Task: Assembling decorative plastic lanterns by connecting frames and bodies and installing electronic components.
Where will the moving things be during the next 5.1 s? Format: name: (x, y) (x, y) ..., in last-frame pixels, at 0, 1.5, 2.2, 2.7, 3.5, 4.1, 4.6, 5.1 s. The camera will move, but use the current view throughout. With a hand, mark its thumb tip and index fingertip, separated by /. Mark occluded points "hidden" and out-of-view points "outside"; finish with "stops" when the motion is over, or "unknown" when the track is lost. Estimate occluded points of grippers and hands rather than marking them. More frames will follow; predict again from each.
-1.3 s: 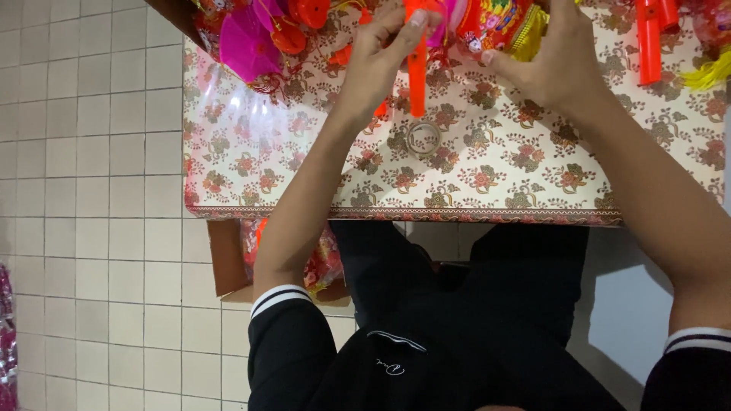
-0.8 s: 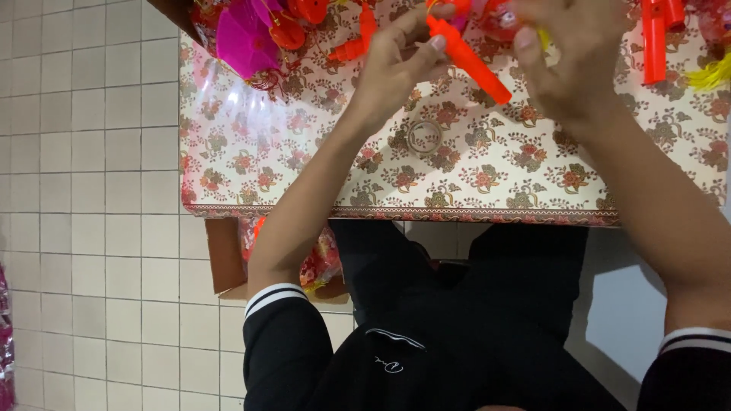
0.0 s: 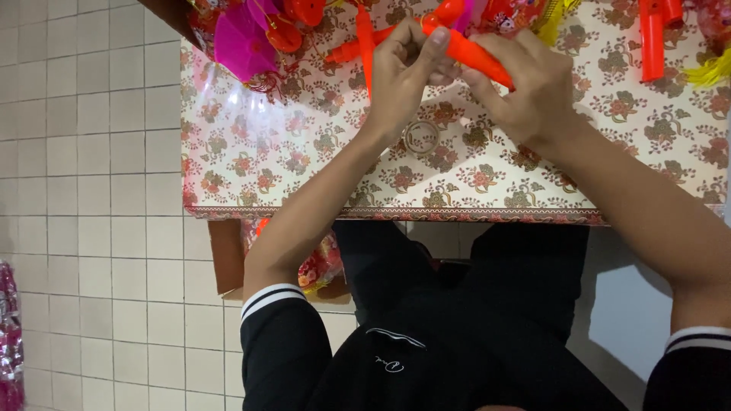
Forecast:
orange plastic lantern handle: (471, 55) (466, 56) (473, 66) (480, 83) (461, 115) (451, 127) (479, 92) (485, 62)
left hand: (442, 37)/(439, 48) (450, 39)/(436, 59) (457, 46)/(436, 66) (413, 22)/(415, 49) (405, 32)/(404, 59) (405, 47)/(407, 61) (405, 45)/(408, 63) (451, 50)/(455, 42)
right hand: (472, 68)/(475, 38) (477, 58)/(464, 47) (468, 64)/(464, 51) (464, 88)/(456, 69) (467, 118)/(422, 118) (443, 125)/(417, 133) (455, 115)/(427, 115) (470, 62)/(485, 42)

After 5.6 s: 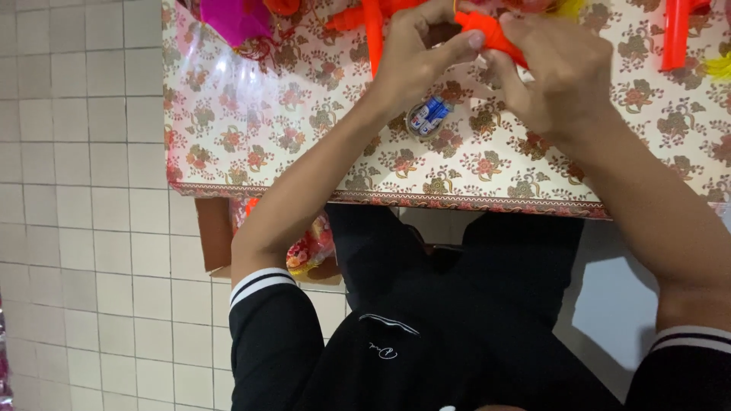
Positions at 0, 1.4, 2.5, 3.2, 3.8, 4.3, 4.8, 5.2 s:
red lantern with magenta roof and yellow tassel: (528, 5) (528, 5) (528, 5) (528, 5) (522, 6) (518, 6) (504, 20) (488, 9)
orange plastic lantern handle: (498, 38) (502, 16) (484, 27) (489, 68) (403, 59) (432, 44) (440, 6) (425, 2)
left hand: (484, 38)/(488, 25) (455, 3)/outside (460, 7)/outside (471, 49)/(486, 34) outside/(432, 22) (451, 13)/outside (496, 65)/outside (486, 46)/outside
right hand: (489, 48)/(504, 21) (487, 33)/outside (505, 36)/(483, 48) (498, 58)/(498, 107) unknown

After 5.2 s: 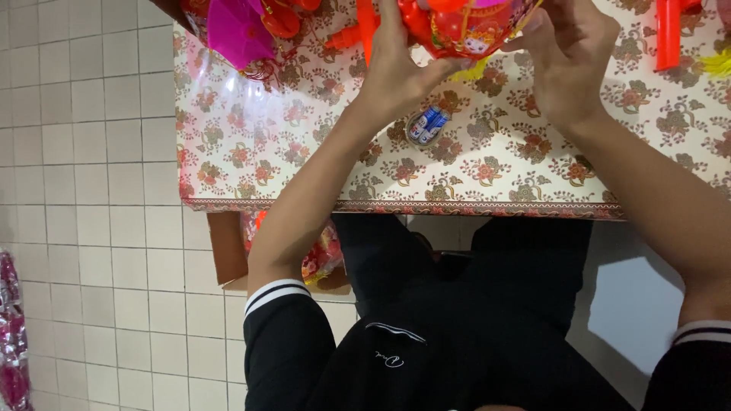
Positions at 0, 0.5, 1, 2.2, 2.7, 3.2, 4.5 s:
red lantern with magenta roof and yellow tassel: (472, 25) (475, 32) (433, 18) (466, 24) (474, 26) (445, 11) (470, 58)
orange plastic lantern handle: (413, 21) (408, 17) (378, 12) (409, 34) (412, 26) (402, 25) (395, 25)
left hand: (474, 58)/outside (459, 72)/outside (442, 47)/outside (472, 55)/outside (482, 57)/(420, 2) (454, 38)/outside (416, 101)/outside
right hand: (535, 24)/outside (536, 18)/outside (479, 61)/(477, 64) (503, 55)/(532, 38) (506, 40)/(518, 46) (488, 61)/(522, 98) (512, 27)/outside

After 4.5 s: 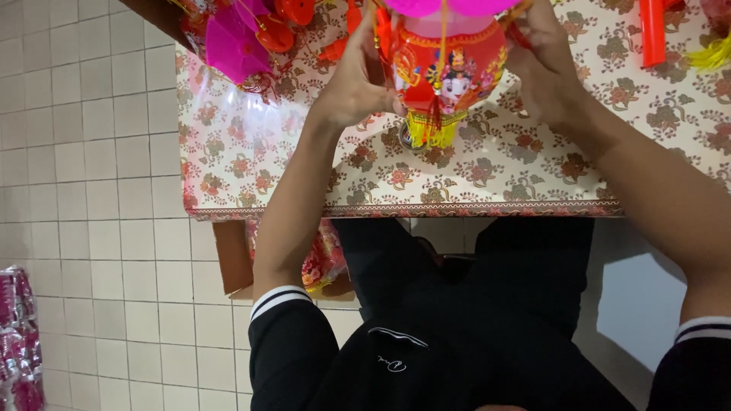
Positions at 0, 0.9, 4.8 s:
red lantern with magenta roof and yellow tassel: (448, 63) (460, 99) hidden
orange plastic lantern handle: (383, 34) (412, 50) hidden
left hand: (404, 106)/outside (404, 130)/(440, 19) (629, 2)/outside
right hand: (493, 31)/(477, 3) (464, 83)/(465, 85) (667, 3)/outside

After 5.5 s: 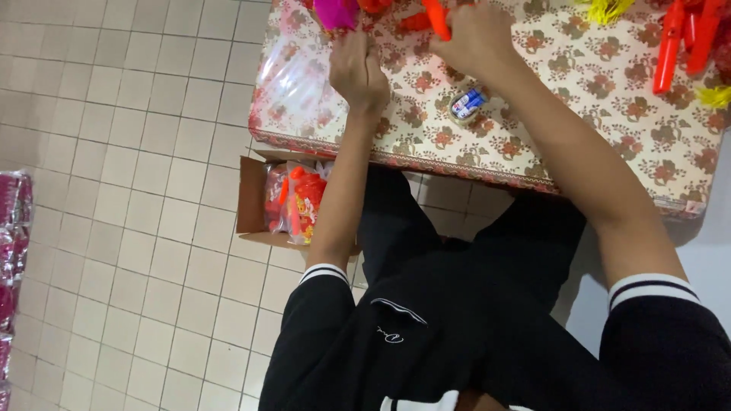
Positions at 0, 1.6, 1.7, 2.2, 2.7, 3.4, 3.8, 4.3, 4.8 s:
red lantern with magenta roof and yellow tassel: hidden outside (428, 5) (406, 39) (367, 47) stops
orange plastic lantern handle: (437, 18) hidden outside (506, 34) (494, 41) (503, 27) (503, 28) (502, 22) (502, 16)
left hand: (366, 53)/(373, 53) (443, 19)/outside (427, 16)/outside (414, 33)/(409, 8) (442, 3)/outside (499, 57)/(488, 68) (480, 27)/(479, 11) (475, 32)/(479, 23) (473, 30)/(475, 20)

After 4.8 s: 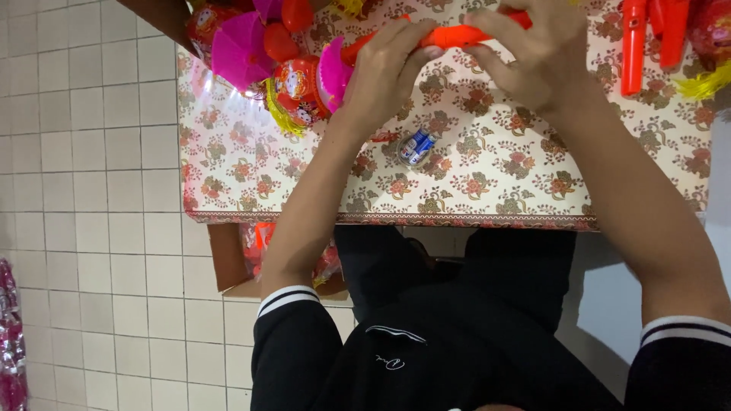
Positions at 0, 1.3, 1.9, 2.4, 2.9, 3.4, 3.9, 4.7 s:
pair of blue batteries: (417, 146) (417, 146) (417, 146) (417, 146) (417, 146) (417, 146) (417, 146) (450, 77)
orange plastic lantern handle: (471, 32) (456, 53) (456, 51) (453, 64) (459, 57) (472, 51) (404, 20) (419, 22)
left hand: (436, 46)/(437, 30) (442, 55)/(440, 40) (437, 47)/(439, 41) (437, 49)/(423, 71) (427, 38)/(424, 72) (449, 69)/(451, 28) (417, 35)/(419, 19) (428, 37)/outside
right hand: (463, 33)/(475, 16) (460, 60)/(456, 28) (445, 57)/(453, 30) (452, 63)/(456, 52) (445, 62)/(456, 42) (452, 56)/(467, 33) (448, 71)/(450, 66) (445, 78)/(454, 65)

